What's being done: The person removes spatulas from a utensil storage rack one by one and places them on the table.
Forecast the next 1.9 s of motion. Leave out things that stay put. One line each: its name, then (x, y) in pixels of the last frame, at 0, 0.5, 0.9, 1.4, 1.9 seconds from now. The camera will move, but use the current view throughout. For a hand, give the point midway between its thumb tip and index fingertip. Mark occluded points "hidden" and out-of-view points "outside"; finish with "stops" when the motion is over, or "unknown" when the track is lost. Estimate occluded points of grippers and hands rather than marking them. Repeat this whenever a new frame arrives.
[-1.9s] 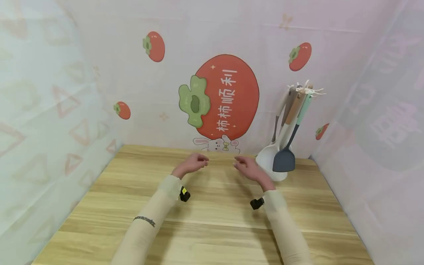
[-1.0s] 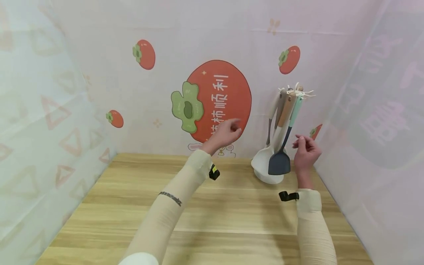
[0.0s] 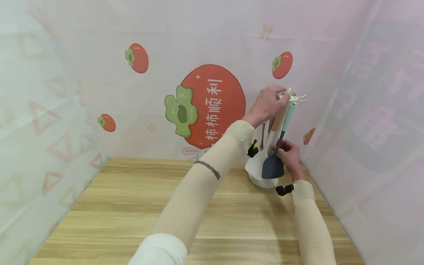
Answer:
white spatula with wooden handle: (270, 139) (270, 139) (270, 138) (271, 141) (258, 161)
left hand: (286, 94) (293, 100) (289, 100) (290, 93) (289, 94)

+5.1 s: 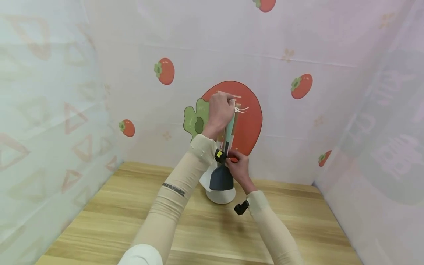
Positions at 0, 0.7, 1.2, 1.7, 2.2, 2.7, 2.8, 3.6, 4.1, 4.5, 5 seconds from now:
dark spatula with mint handle: (226, 152) (226, 152) (226, 152) (226, 152) (226, 153) (226, 148) (226, 148) (220, 145) (216, 144) stops
white spatula with wooden handle: (209, 177) (208, 174) (207, 172) (211, 177) (222, 125) stops
left hand: (231, 99) (231, 103) (231, 102) (232, 102) (227, 108) (227, 136) (227, 136) (222, 131) stops

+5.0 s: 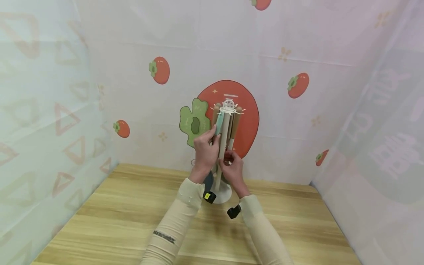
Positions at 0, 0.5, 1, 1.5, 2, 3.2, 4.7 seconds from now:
dark spatula with mint handle: (213, 144) (214, 142) (213, 142) (212, 143) (209, 143) (196, 148) (186, 167)
left hand: (215, 129) (216, 127) (215, 128) (213, 129) (211, 128) (197, 133) (185, 145)

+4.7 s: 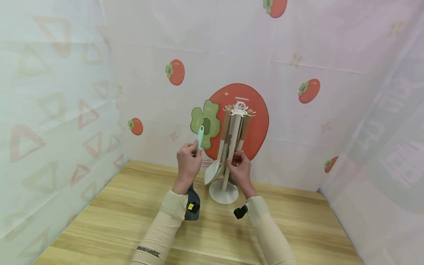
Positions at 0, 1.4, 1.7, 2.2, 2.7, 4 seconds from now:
dark spatula with mint handle: (195, 166) (188, 192) (187, 196) (186, 202) (183, 208) (180, 217)
left hand: (196, 144) (192, 164) (192, 168) (191, 173) (192, 181) (187, 192)

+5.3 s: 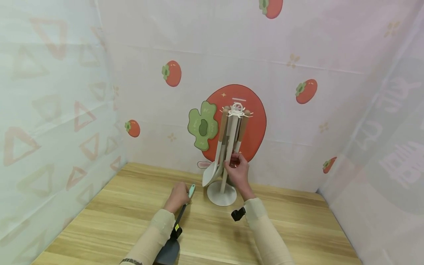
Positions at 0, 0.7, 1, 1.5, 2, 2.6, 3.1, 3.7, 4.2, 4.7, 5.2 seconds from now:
left hand: (186, 199) (186, 201) (186, 202) (186, 203) (187, 200) (186, 186) (194, 159) (213, 136) (219, 130) stops

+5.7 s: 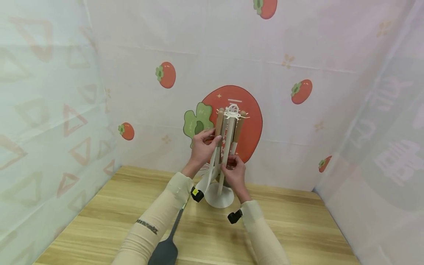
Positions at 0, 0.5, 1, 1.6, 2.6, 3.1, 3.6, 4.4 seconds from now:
white spatula with wooden handle: (213, 155) (210, 156) (208, 157) (205, 158) (194, 169) (186, 175) (177, 183) (167, 195)
left hand: (215, 132) (213, 131) (211, 130) (208, 131) (199, 141) (192, 145) (183, 152) (172, 162)

